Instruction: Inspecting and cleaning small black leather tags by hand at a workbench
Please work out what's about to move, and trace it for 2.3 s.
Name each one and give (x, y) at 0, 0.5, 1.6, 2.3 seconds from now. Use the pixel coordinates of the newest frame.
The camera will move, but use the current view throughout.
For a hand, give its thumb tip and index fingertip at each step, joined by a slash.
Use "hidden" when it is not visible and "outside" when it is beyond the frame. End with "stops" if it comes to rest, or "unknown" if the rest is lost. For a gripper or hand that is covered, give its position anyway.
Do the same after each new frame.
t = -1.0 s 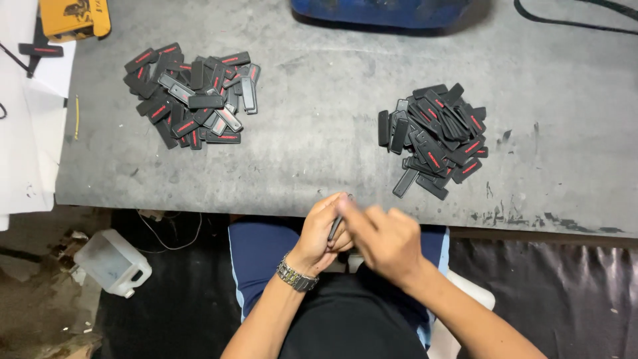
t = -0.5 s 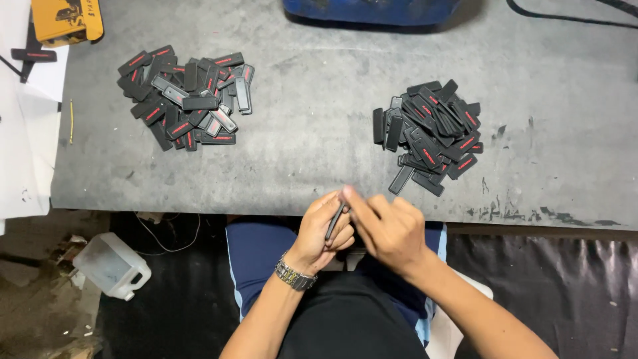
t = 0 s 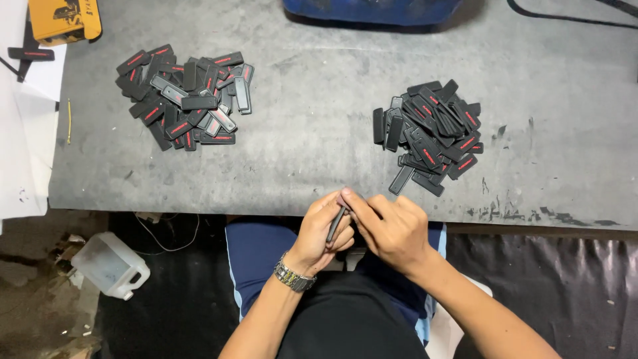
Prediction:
left hand: (343, 193)/(346, 209) (339, 197)/(343, 212) stops
right hand: (354, 217)/(345, 192) (354, 224)/(345, 200) (345, 261)/(330, 237) (341, 261)/(327, 237)

